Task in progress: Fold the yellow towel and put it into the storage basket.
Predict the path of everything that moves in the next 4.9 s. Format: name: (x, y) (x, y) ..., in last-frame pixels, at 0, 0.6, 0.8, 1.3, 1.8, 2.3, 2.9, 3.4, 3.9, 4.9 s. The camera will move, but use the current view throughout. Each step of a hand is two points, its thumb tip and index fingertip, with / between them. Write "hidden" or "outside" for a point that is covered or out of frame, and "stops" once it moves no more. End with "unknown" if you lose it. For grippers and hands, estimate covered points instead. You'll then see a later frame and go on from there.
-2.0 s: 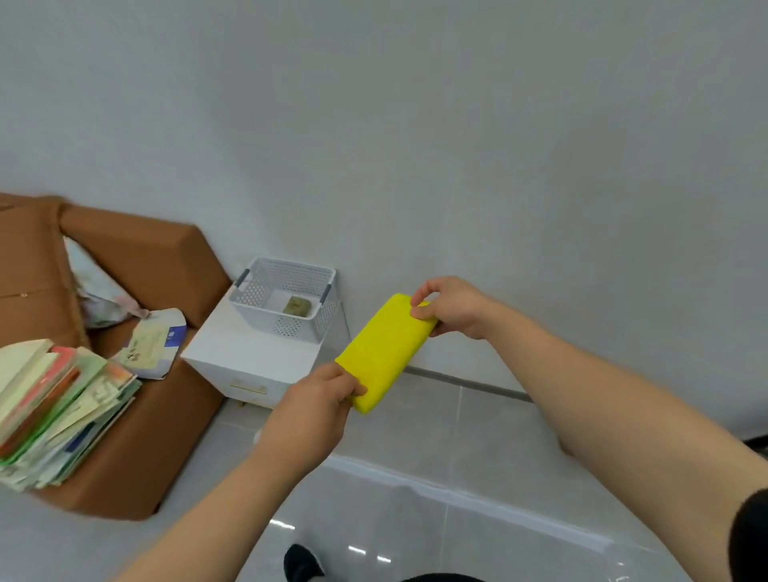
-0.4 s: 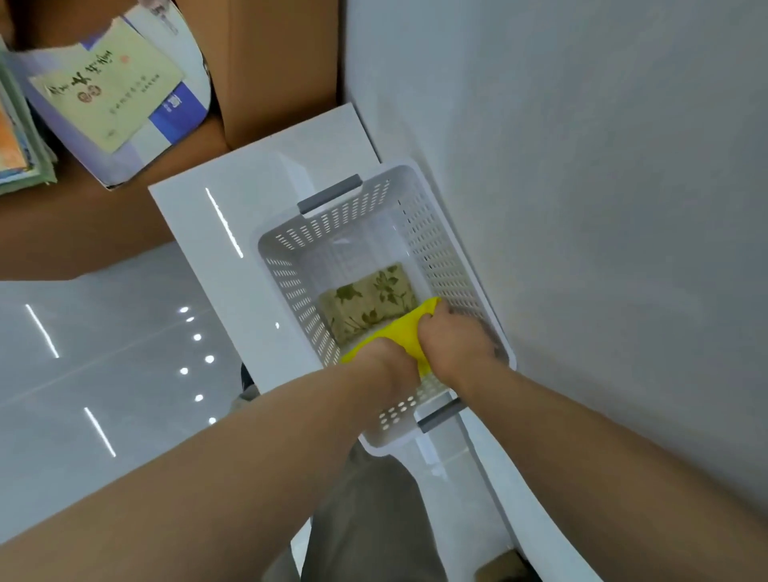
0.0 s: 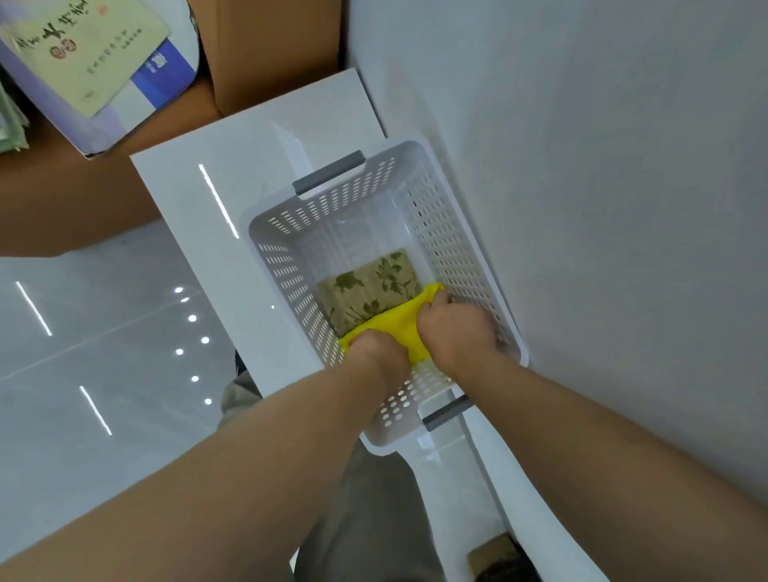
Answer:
yellow towel: (395, 325) (395, 328) (395, 330) (406, 334) (430, 372) (430, 372) hidden hidden hidden hidden
left hand: (386, 370)/(387, 362) (370, 381)/(368, 370) (367, 391)/(362, 391) (359, 358)/(364, 323) (361, 413)/(375, 402) outside unknown
right hand: (453, 324)/(443, 307) (441, 313)/(435, 310) (429, 325)/(427, 313) (402, 321)/(405, 325) (480, 414)/(458, 405) outside unknown

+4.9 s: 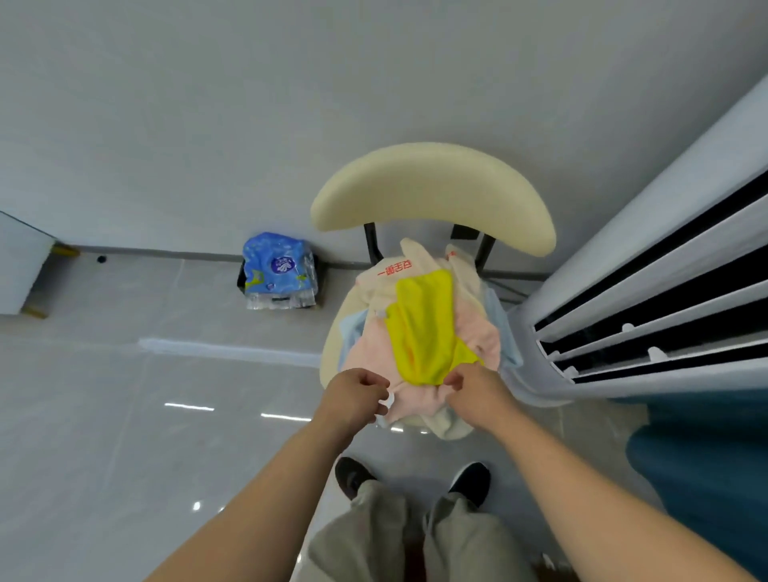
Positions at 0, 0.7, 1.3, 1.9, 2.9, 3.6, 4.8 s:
yellow towel: (426, 328) (421, 341) (432, 429) (415, 405) (435, 355) (433, 361) (431, 364)
left hand: (376, 393)/(388, 392) (400, 368)/(398, 372) (371, 408)/(384, 366) (369, 406)/(395, 393) (392, 351)/(383, 341) (401, 366)/(400, 354) (408, 369)/(415, 368)
right hand: (453, 396)/(445, 386) (441, 388)/(444, 390) (420, 495)/(441, 443) (500, 423)/(487, 424) (436, 386)/(435, 380) (443, 390)/(432, 382) (443, 387)/(436, 382)

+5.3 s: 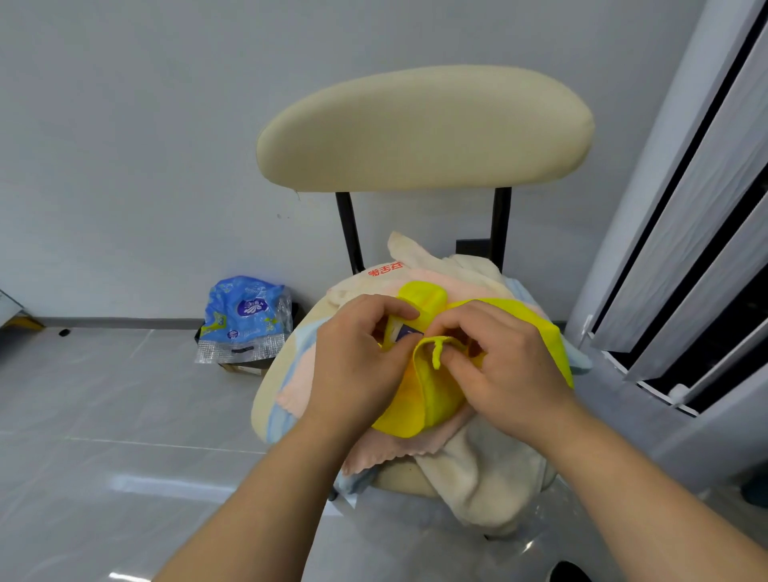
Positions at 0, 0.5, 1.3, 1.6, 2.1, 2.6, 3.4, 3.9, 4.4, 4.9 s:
yellow towel: (438, 358) (454, 356) (493, 321) (502, 284) (601, 303) hidden outside outside outside outside
left hand: (421, 332)/(417, 314) (428, 341)/(424, 321) (360, 317)/(396, 296) (340, 150)/(364, 125) (67, 57)/(160, 140) unknown
right hand: (438, 343)/(432, 337) (437, 344)/(430, 300) (544, 242)/(533, 235) (608, 162)/(592, 147) outside unknown

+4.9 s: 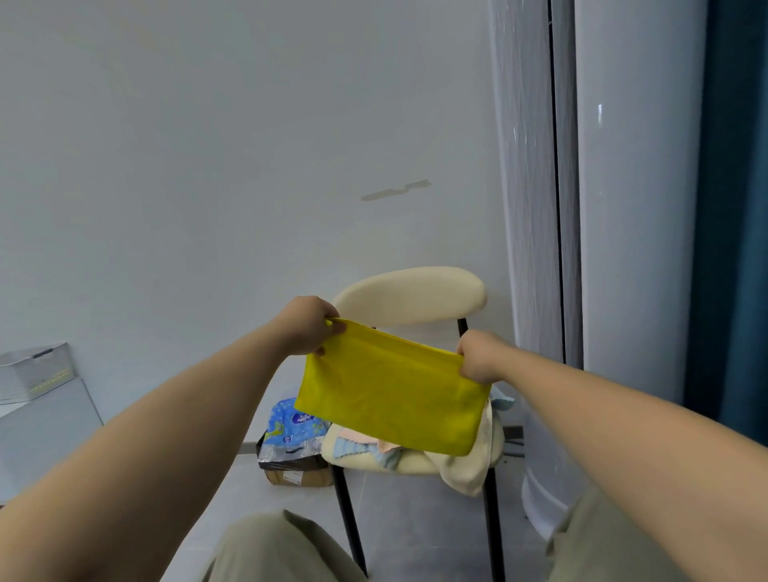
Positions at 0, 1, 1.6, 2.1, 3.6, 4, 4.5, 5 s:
yellow towel: (394, 388) (406, 326) (419, 384) (421, 389) (421, 371) (431, 405) (431, 407) (423, 393)
left hand: (343, 321)/(337, 328) (352, 327)/(361, 319) (370, 402)/(371, 400) (373, 404)/(372, 404) (365, 347)/(367, 357) (375, 383)/(372, 387) (373, 379)/(372, 386) (378, 356)/(382, 367)
right hand: (473, 368)/(473, 375) (461, 322)/(442, 310) (458, 387)/(467, 390) (467, 386)/(463, 391) (477, 326)/(477, 336) (472, 351)/(471, 361) (480, 364)/(484, 380) (449, 351)/(454, 361)

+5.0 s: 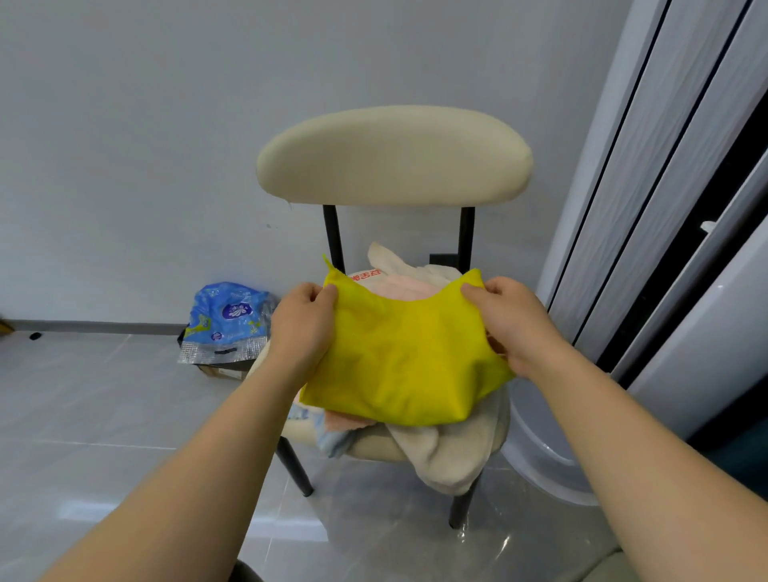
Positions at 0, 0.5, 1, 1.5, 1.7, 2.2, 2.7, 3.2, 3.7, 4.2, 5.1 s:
yellow towel: (404, 354) (396, 370) (391, 370) (395, 372) (401, 372) (412, 369) (413, 337) (409, 313) (408, 296) (403, 293) (411, 329)
left hand: (329, 281)/(336, 300) (391, 286)/(399, 289) (391, 295)/(402, 292) (390, 295)/(399, 288) (388, 293)/(395, 287) (404, 299)/(411, 275) (438, 328)/(384, 272) (414, 298)/(373, 284) (379, 328)/(368, 284) (345, 300)/(346, 298) (341, 277)/(343, 298)
right hand: (460, 284)/(466, 299) (401, 297)/(409, 263) (417, 302)/(399, 265) (407, 288)/(414, 285) (412, 285)/(419, 285) (411, 281)/(415, 264) (418, 254)/(423, 251) (433, 227)/(436, 224) (443, 216)/(445, 213) (464, 224)/(470, 219) (468, 273)/(473, 279)

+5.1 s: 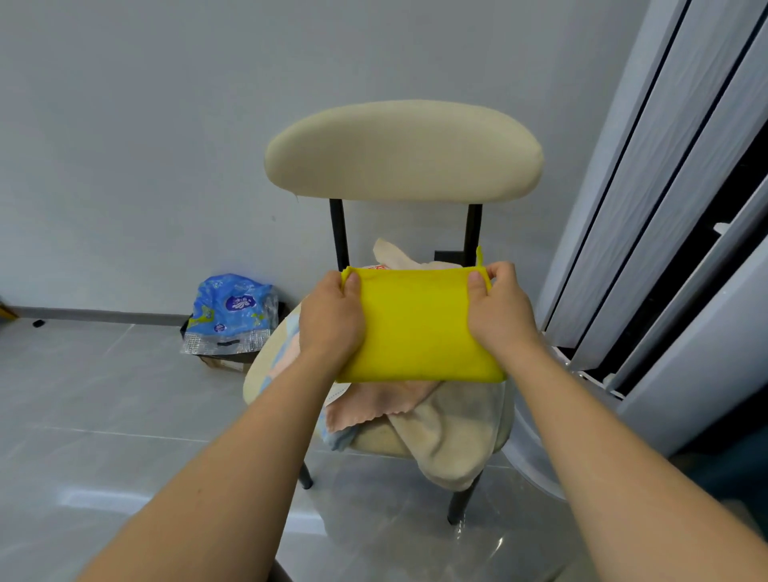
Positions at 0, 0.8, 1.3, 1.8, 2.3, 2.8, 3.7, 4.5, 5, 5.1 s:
yellow towel: (418, 324) (403, 343) (406, 330) (406, 348) (410, 301) (416, 309) (412, 333) (409, 321) (400, 302) (398, 317)
left hand: (349, 270)/(350, 291) (350, 296)/(345, 308) (347, 287)/(342, 298) (374, 334)/(358, 337) (362, 302)/(370, 298) (352, 298)/(370, 284) (365, 306)/(369, 313) (352, 325)/(350, 308) (332, 323)/(341, 300) (337, 333)/(344, 320)
right hand: (476, 269)/(480, 275) (445, 296)/(456, 306) (450, 296)/(454, 301) (435, 329)/(440, 331) (463, 298)/(447, 289) (480, 302)/(469, 285) (455, 312)/(472, 318) (467, 316)/(458, 299) (471, 305)/(450, 294) (474, 302)/(449, 303)

